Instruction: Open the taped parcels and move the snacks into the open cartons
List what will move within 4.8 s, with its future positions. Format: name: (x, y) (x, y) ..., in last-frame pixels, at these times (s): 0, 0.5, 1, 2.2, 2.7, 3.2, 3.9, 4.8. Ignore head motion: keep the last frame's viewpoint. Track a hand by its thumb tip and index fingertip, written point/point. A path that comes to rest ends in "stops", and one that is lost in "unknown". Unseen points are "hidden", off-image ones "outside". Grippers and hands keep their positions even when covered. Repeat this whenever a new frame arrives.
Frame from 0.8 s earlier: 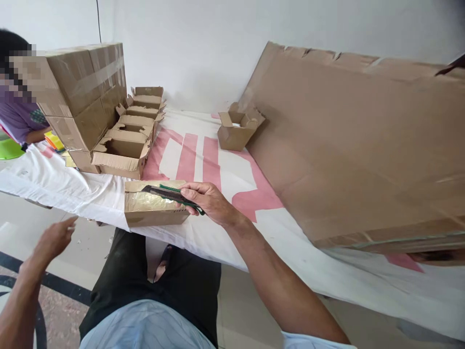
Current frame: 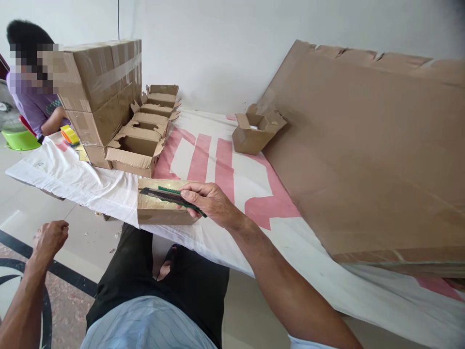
green and black utility knife: (173, 197) (159, 206) (162, 212) (152, 219) (151, 220) (156, 223) (192, 204) (159, 173)
left hand: (65, 230)/(68, 228) (110, 207)/(110, 207) (146, 214)/(136, 217) (135, 218)/(125, 225) (132, 226)/(126, 227) (135, 229)/(127, 231) (121, 215)/(114, 222) unknown
right hand: (174, 192)/(178, 206) (159, 202)/(164, 212) (163, 213)/(164, 218) (148, 221)/(153, 226) (149, 223)/(157, 230) (156, 228)/(159, 232) (191, 207)/(191, 211) (164, 187)/(154, 177)

